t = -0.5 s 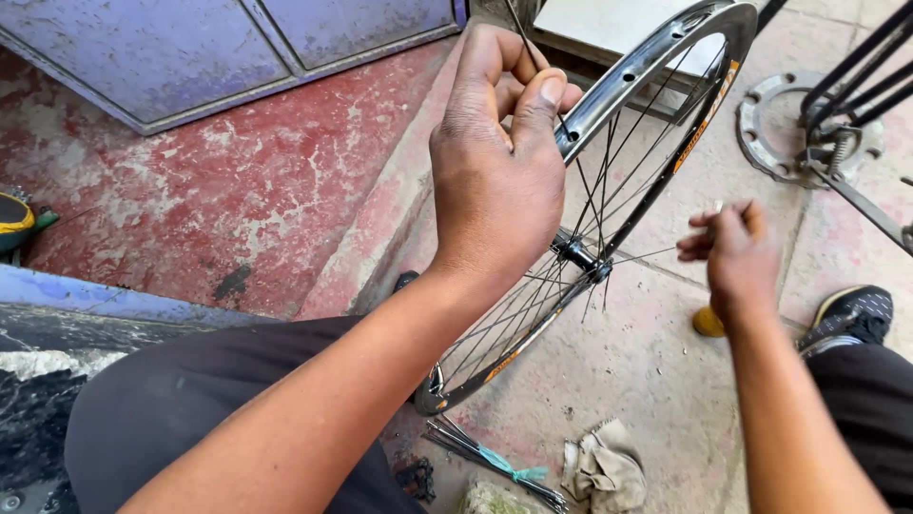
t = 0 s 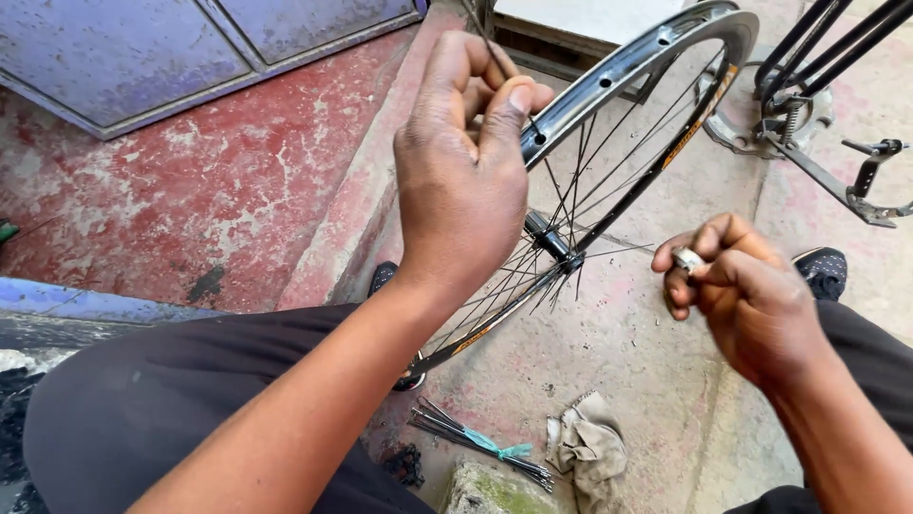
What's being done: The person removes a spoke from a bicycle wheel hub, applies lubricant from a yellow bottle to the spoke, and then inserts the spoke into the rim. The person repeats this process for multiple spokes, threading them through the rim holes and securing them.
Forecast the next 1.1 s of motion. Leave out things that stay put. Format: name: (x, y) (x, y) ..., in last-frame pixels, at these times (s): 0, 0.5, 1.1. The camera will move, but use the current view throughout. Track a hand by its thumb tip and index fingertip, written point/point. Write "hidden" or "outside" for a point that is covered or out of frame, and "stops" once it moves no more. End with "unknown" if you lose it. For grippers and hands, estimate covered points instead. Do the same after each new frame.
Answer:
black bicycle wheel: (582, 203) (622, 157) (696, 156)
single dark spoke: (488, 43) (527, 48) (567, 30)
left hand: (516, 84)/(509, 99) (561, 89)/(556, 101) (652, 119)/(644, 129)
right hand: (712, 285)/(712, 255) (581, 208)/(590, 214) (643, 221)/(646, 228)

